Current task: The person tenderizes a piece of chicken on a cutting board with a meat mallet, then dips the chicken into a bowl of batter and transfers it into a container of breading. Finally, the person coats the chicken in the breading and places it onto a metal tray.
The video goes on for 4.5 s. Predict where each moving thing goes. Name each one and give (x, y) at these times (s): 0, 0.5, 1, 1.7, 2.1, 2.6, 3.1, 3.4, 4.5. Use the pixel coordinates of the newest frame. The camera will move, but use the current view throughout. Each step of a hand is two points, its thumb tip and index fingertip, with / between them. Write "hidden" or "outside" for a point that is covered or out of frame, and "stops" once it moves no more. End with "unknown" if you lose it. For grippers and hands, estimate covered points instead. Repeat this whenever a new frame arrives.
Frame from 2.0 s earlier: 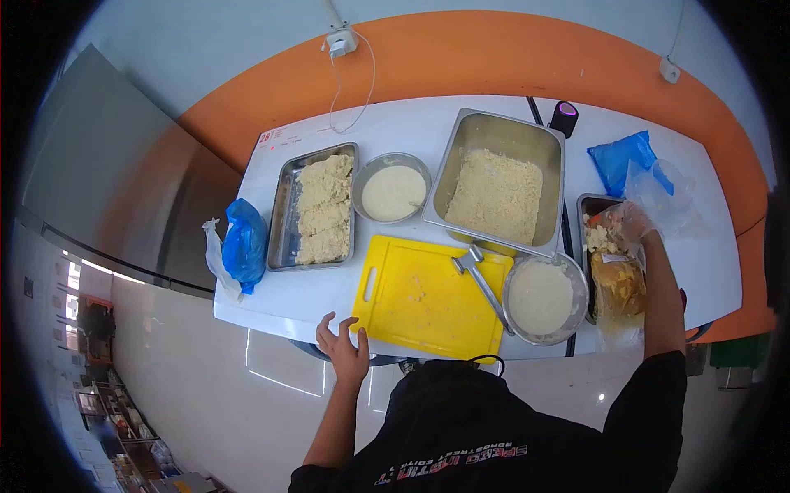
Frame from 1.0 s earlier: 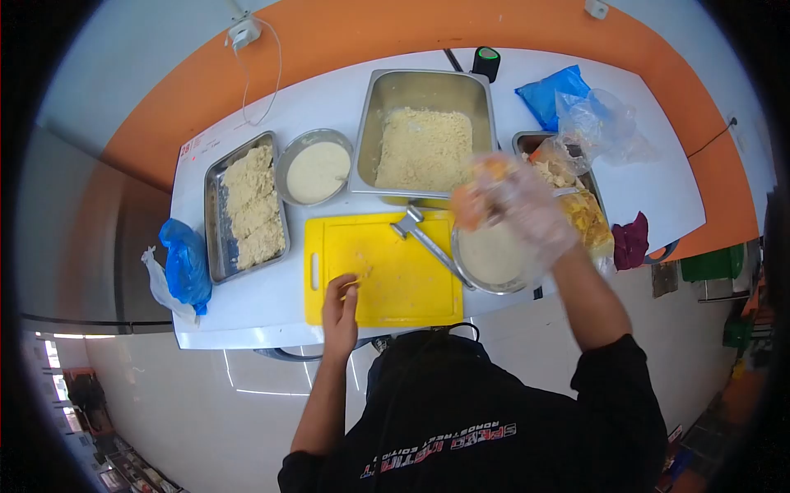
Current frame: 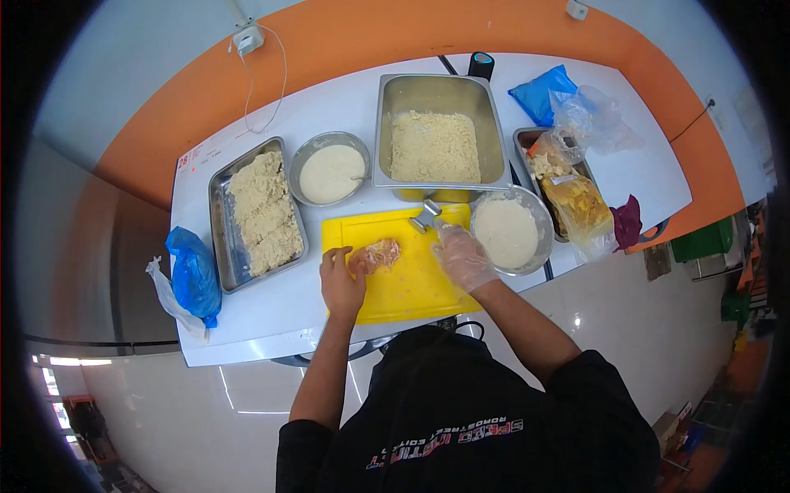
metal meat mallet: (441, 229) (434, 232) (407, 246) (414, 244) (419, 253) (411, 251) (404, 251) (408, 248) (390, 253)
left hand: (361, 259)/(354, 249) (394, 272)/(388, 250) (391, 266)/(379, 247) (389, 267)/(370, 245) (392, 267)/(379, 245) (388, 271)/(373, 243) (380, 268)/(363, 242) (374, 255)/(365, 246) (353, 261)/(348, 261)
right hand: (438, 241)/(439, 227) (446, 254)/(446, 249) (424, 269)/(421, 264) (428, 264)/(433, 261) (431, 262)/(441, 266) (421, 263)/(426, 262) (412, 267)/(419, 268) (415, 266)/(422, 264) (398, 270)/(406, 271)

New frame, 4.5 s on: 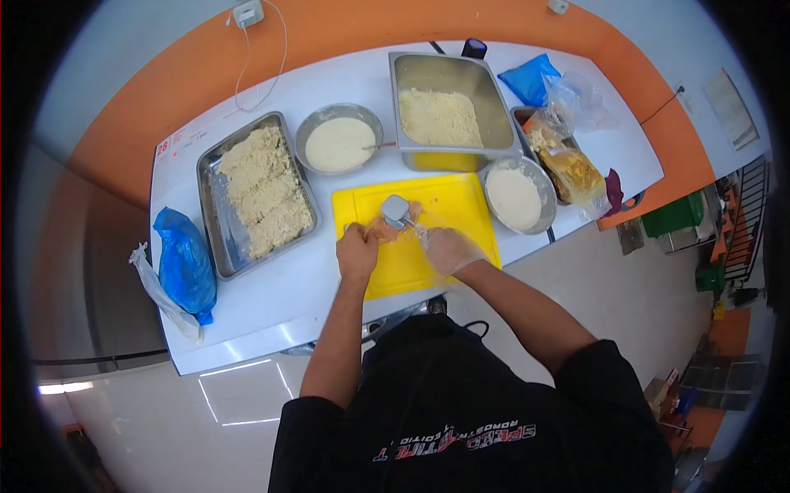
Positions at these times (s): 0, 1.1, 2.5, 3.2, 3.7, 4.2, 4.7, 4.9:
raw chicken piece: (388, 226) (388, 228) (386, 231) (402, 216) (422, 214) (433, 215) (422, 221) (423, 221)
metal meat mallet: (409, 221) (415, 215) (381, 221) (493, 185) (514, 188) (489, 201) (454, 209) (451, 214)
left hand: (373, 230)/(365, 232) (375, 239)/(363, 216) (366, 257)/(344, 239) (402, 220)/(393, 204) (430, 211)/(426, 207) (422, 216)/(409, 201) (404, 211)/(392, 210) (411, 219)/(398, 213)
right hand: (423, 234)/(428, 236) (427, 239)/(427, 238) (408, 240)/(398, 231) (509, 194)/(505, 218) (530, 194)/(520, 219) (508, 209)/(500, 222) (478, 239)/(476, 231) (471, 242)/(471, 234)

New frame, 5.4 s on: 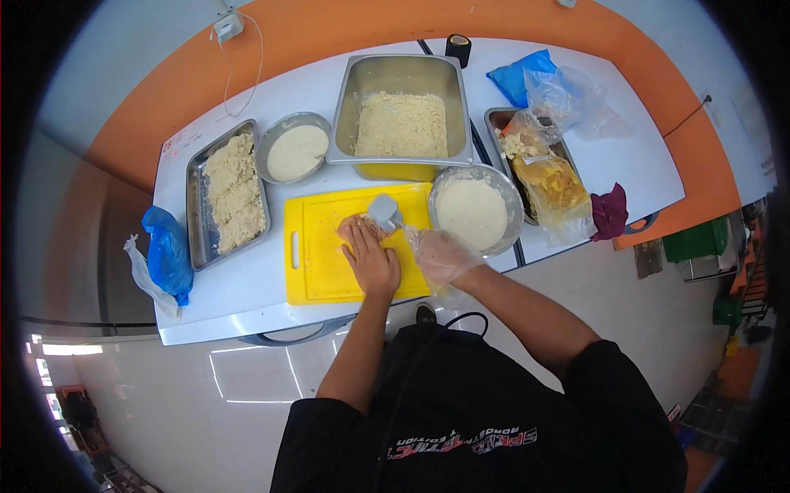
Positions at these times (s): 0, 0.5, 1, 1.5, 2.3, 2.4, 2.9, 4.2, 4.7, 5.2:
metal meat mallet: (399, 223) (404, 233) (402, 231) (381, 211) (377, 236) (370, 219) (380, 225) (366, 221) (362, 217) (359, 217)
left hand: (387, 246)/(361, 217) (397, 257)/(363, 220) (397, 255)/(362, 221) (380, 257)/(355, 226) (362, 254)/(340, 227) (358, 256)/(336, 231) (355, 225)/(344, 229) (333, 223)/(327, 223) stops
right hand: (422, 256)/(422, 248) (431, 256)/(433, 249) (427, 259)/(428, 252) (404, 249)/(405, 240) (395, 248)/(396, 237) (396, 254)/(392, 237) (400, 260)/(403, 245) (382, 236)/(382, 224) (388, 246)/(386, 233) (386, 245)/(389, 240)

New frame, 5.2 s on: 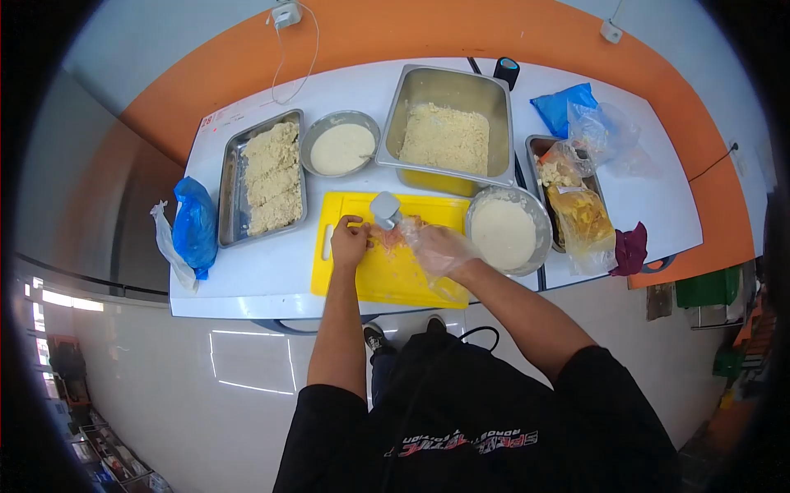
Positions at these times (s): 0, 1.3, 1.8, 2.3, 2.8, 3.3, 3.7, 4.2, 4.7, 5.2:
metal meat mallet: (399, 221) (403, 207) (422, 223) (434, 237) (417, 225) (418, 206) (430, 242) (431, 216) (425, 217) (410, 215)
left hand: (366, 221)/(360, 217) (384, 244)/(374, 221) (390, 247)/(392, 232) (395, 244)/(396, 225) (389, 246)/(386, 232) (386, 242)/(386, 232) (384, 245)/(386, 236) (384, 241)/(386, 229) (376, 219)/(374, 209) (374, 221)/(370, 219)
right hand: (421, 251)/(424, 247) (416, 239)/(412, 233) (432, 253)/(435, 237) (447, 261)/(450, 257) (424, 260)/(425, 238) (430, 248)/(427, 222) (443, 269)/(440, 254) (440, 254)/(436, 237) (434, 255)/(433, 239) (407, 234)/(409, 219)

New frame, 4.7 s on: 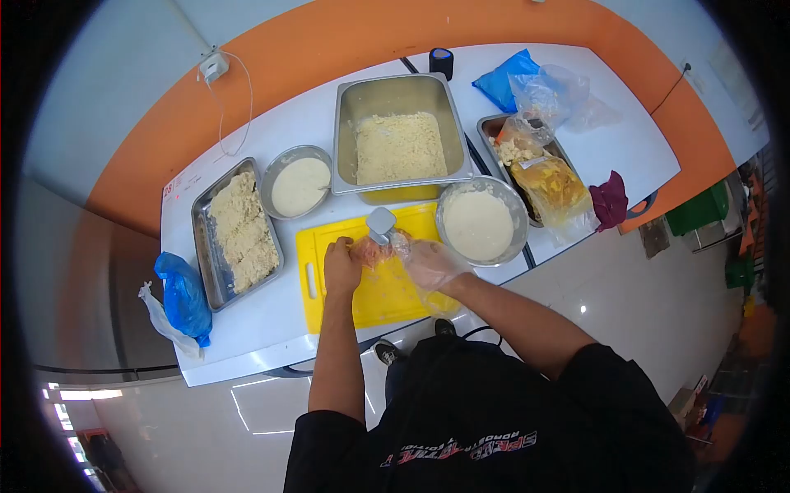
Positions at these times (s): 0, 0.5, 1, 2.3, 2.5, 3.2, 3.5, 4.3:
raw chicken piece: (375, 249) (365, 253) (360, 252) (317, 253) (342, 260) (488, 179) (476, 230) (479, 212)
metal meat mallet: (394, 235) (376, 238) (371, 240) (389, 264) (405, 264) stops
left hand: (350, 246)/(346, 238) (349, 249)/(344, 248) (337, 250)/(335, 247) (301, 238)/(293, 237) (336, 248)/(330, 242) (336, 275)/(323, 264) (341, 281)/(322, 271) (339, 283)/(319, 276)
right hand: (414, 267)/(409, 251) (383, 254)/(381, 239) (377, 255)/(379, 238) (402, 278)/(402, 259) (383, 260)/(387, 241) (485, 183)/(490, 177) (476, 231)/(475, 222) (478, 235)/(479, 234)

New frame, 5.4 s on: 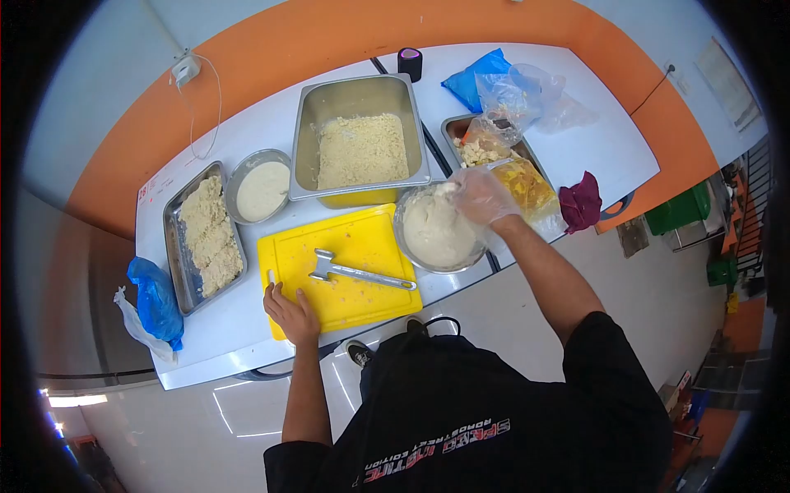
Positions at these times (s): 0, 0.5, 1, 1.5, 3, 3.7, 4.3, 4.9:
raw chicken piece: (446, 200) (434, 225) (435, 225) (441, 219) (436, 218) (455, 217) (454, 196) (459, 197)
right hand: (452, 196)/(455, 189) (449, 239)/(450, 239) (438, 229)/(442, 223) (447, 217)/(447, 211) (450, 218)/(453, 211) (466, 215)/(467, 208) (469, 181)/(467, 176) (477, 183)/(474, 178)

